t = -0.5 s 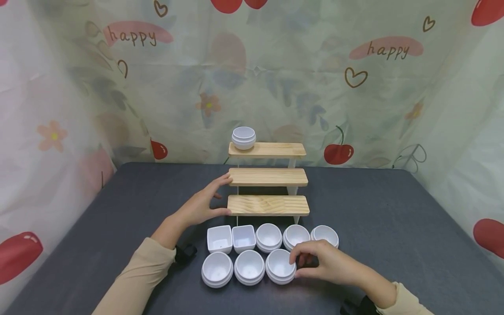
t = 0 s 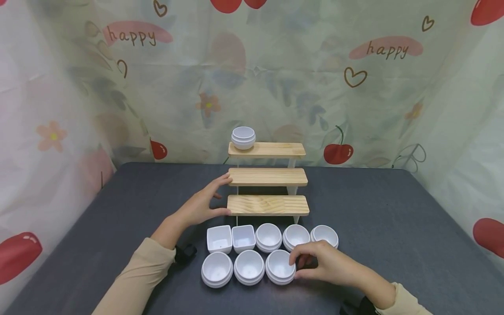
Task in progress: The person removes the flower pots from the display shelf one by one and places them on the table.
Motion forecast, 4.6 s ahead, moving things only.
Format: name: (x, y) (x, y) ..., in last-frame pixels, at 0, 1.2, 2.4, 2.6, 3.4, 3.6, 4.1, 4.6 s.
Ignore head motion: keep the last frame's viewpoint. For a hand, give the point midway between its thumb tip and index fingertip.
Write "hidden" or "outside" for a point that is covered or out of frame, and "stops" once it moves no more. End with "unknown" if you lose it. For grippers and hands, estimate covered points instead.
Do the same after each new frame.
round white flower pot: (243, 137) (243, 137) (243, 137) (243, 137) (250, 138) (253, 141) (261, 148) (268, 162)
right hand: (291, 267) (287, 211) (248, 141) (248, 142) (256, 145) (260, 147) (268, 155) (276, 170)

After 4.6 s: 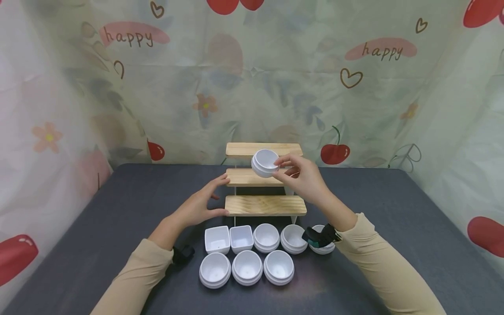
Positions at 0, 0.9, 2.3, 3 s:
round white flower pot: (265, 163) (283, 203) (312, 258) hidden
right hand: (274, 170) (291, 208) (324, 256) unknown

